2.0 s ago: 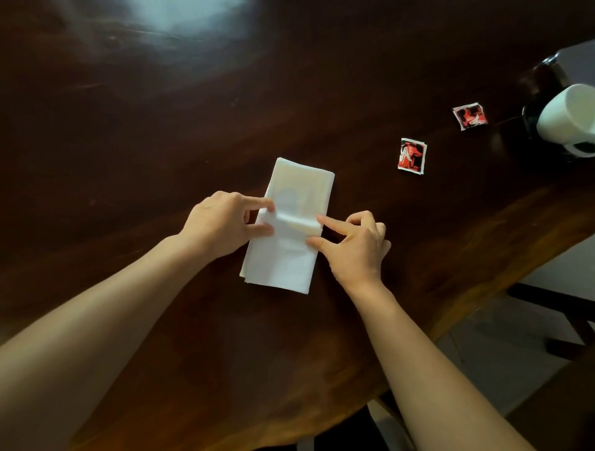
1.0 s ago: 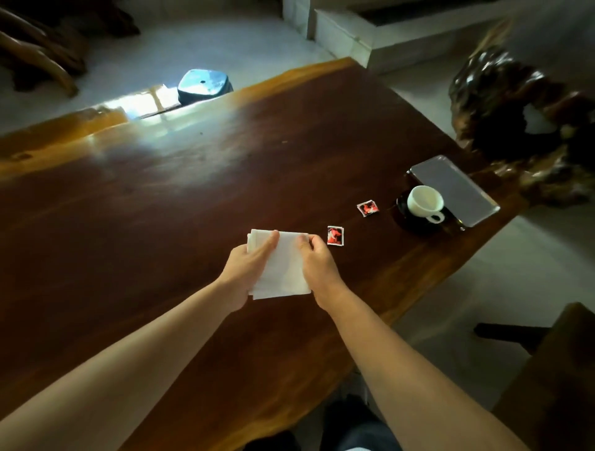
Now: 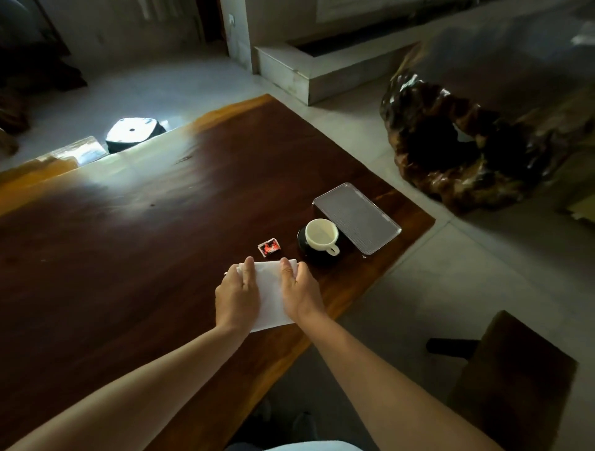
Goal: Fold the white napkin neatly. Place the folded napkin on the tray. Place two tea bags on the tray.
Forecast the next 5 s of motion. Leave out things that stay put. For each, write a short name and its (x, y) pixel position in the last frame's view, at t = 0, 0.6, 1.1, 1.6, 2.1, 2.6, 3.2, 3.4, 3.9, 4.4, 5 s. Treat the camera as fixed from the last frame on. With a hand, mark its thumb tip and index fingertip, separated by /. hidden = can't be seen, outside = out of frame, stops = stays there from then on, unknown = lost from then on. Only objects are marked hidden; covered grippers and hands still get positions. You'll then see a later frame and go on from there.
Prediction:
white napkin: (270, 294) (291, 259) (313, 232) (351, 208) (340, 205) (338, 206) (340, 199) stops
red and black tea bag: (231, 282) (231, 282) (231, 282) (231, 282) (231, 282) (231, 282) (231, 282) (231, 282) (233, 278) (235, 291) (243, 293)
red and black tea bag: (269, 247) (269, 247) (269, 247) (269, 247) (269, 247) (269, 247) (269, 247) (269, 247) (269, 247) (271, 256) (271, 264)
left hand: (249, 257)/(254, 278) (270, 226)/(276, 243) (298, 205)/(301, 221) (350, 204)/(346, 200) (351, 205)/(333, 204) (347, 207)/(332, 197) (337, 202)/(329, 198) (317, 201)/(316, 204) (241, 265)/(243, 267) (231, 274)/(224, 278) (237, 282)/(234, 281)
right hand: (283, 258)/(285, 271) (303, 224)/(303, 234) (324, 199)/(322, 210) (363, 191)/(359, 195) (355, 198)/(347, 190) (354, 203)/(348, 195) (357, 190)/(348, 185) (336, 191)/(330, 193) (281, 228)/(277, 229) (268, 247)/(265, 242) (265, 254)/(268, 254)

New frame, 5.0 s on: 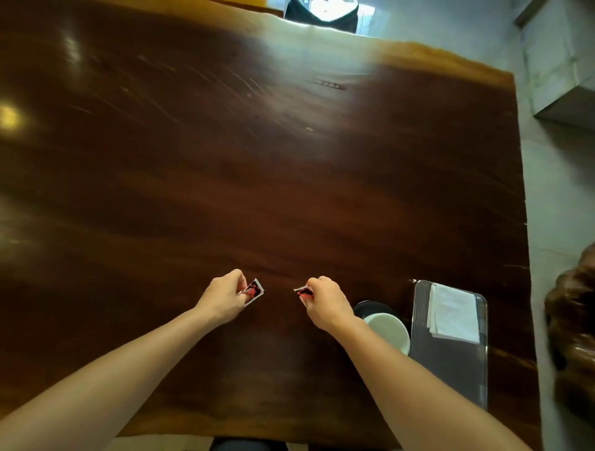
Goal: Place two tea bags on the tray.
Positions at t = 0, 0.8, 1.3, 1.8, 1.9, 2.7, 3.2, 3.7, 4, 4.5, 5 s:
red and black tea bag: (251, 292) (347, 312) (385, 316) (390, 297) (391, 296) (449, 290) (435, 308) (448, 318) (424, 323) (412, 360) (404, 356)
red and black tea bag: (304, 291) (363, 292) (401, 317) (421, 294) (421, 293) (447, 290) (443, 304) (472, 326) (476, 333) (443, 366) (436, 367)
left hand: (247, 293)/(243, 291) (365, 344)/(372, 328) (437, 356)/(428, 339) (436, 341)/(430, 330) (437, 343)/(432, 329) (496, 326)/(494, 333) (485, 334)/(487, 337) (500, 347)/(502, 350) (466, 361)/(467, 348) (441, 387)/(441, 388) (430, 378)/(429, 388)
right hand: (301, 292)/(305, 293) (394, 326)/(391, 320) (454, 347)/(433, 355) (473, 342)/(460, 334) (472, 342)/(459, 334) (478, 338)/(474, 330) (501, 353)/(481, 340) (536, 370)/(512, 362) (527, 386)/(519, 361) (481, 399)/(476, 391) (467, 390)/(472, 394)

